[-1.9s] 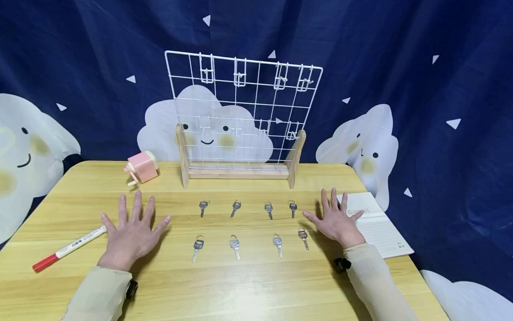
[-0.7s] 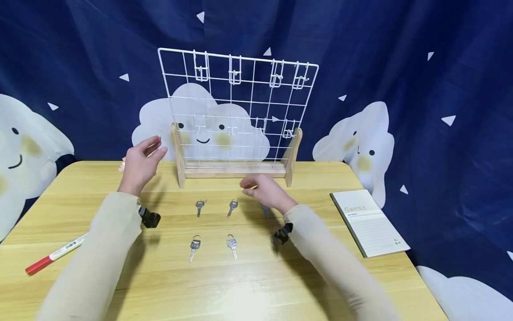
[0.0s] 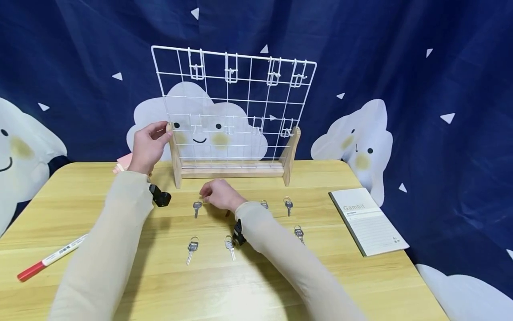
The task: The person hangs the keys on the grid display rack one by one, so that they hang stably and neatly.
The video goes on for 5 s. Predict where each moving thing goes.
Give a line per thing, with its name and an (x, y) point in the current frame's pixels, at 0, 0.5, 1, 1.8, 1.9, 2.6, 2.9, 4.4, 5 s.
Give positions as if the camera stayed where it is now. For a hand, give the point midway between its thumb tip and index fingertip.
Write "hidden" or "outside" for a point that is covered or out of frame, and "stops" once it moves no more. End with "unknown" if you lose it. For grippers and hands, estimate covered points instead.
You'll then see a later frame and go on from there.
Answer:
silver key with ring: (196, 208) (197, 208) (196, 192) (194, 172) (196, 166) (197, 141) (197, 118) (196, 83) (197, 82)
right hand: (199, 199) (198, 200) (194, 189) (194, 162) (194, 158) (196, 127) (198, 104) (202, 77) (217, 138)

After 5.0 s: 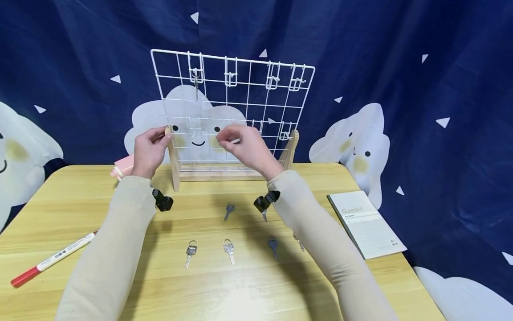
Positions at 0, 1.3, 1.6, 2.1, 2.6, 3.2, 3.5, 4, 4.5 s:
silver key with ring: (229, 210) (229, 211) (228, 212) (228, 209) (230, 197) (232, 187) (233, 175) (232, 166) (233, 154)
right hand: (216, 141) (228, 207) (229, 208) (228, 203) (229, 192) (231, 179) (233, 168) (232, 156) (232, 141)

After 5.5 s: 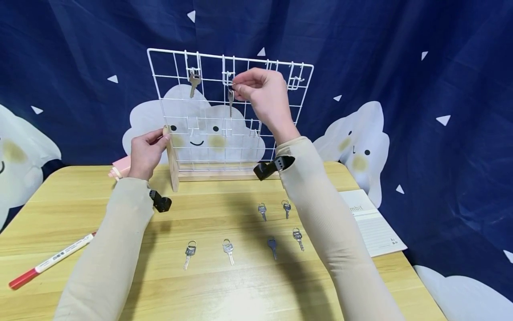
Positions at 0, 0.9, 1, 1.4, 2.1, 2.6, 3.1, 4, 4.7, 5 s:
silver key with ring: (231, 100) (231, 86) (231, 86) (227, 88) stops
right hand: (233, 84) (234, 71) (233, 72) (237, 84) (246, 146) (256, 178) (259, 198) (260, 206) (263, 202) (264, 200)

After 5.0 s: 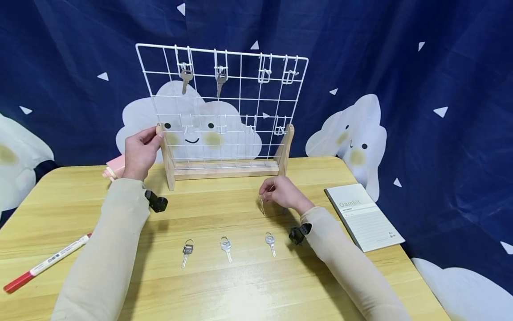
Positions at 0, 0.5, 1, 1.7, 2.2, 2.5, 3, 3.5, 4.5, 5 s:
silver key with ring: (262, 204) (260, 195) (263, 180) (264, 159) (264, 136) (265, 126) (268, 92) (266, 88) stops
right hand: (260, 197) (262, 189) (264, 171) (266, 149) (266, 125) (267, 112) (273, 75) (270, 72) (275, 159) (284, 187)

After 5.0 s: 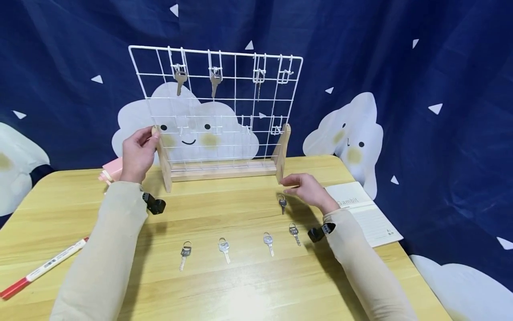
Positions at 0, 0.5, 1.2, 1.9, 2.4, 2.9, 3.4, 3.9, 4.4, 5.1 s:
silver key with ring: (282, 204) (282, 204) (283, 208) (280, 194) (287, 168) (286, 144) (289, 116) (293, 91) (290, 90) (283, 85)
right hand: (281, 187) (281, 199) (281, 201) (282, 187) (286, 161) (287, 136) (292, 100) (296, 73) (294, 71) (296, 96)

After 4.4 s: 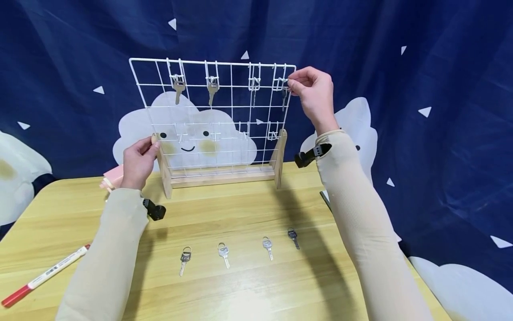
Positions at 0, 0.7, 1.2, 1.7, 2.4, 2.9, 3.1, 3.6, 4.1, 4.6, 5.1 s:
silver square-headed key with ring: (185, 259) (185, 259) (185, 259) (185, 259) (185, 259) (184, 259) (184, 260) (182, 260) (186, 251) (189, 239) (189, 213)
right hand: (287, 78) (290, 102) (263, 152) (215, 205) (183, 254) (181, 254) (183, 254) (183, 251) (183, 243) (184, 230) (186, 210)

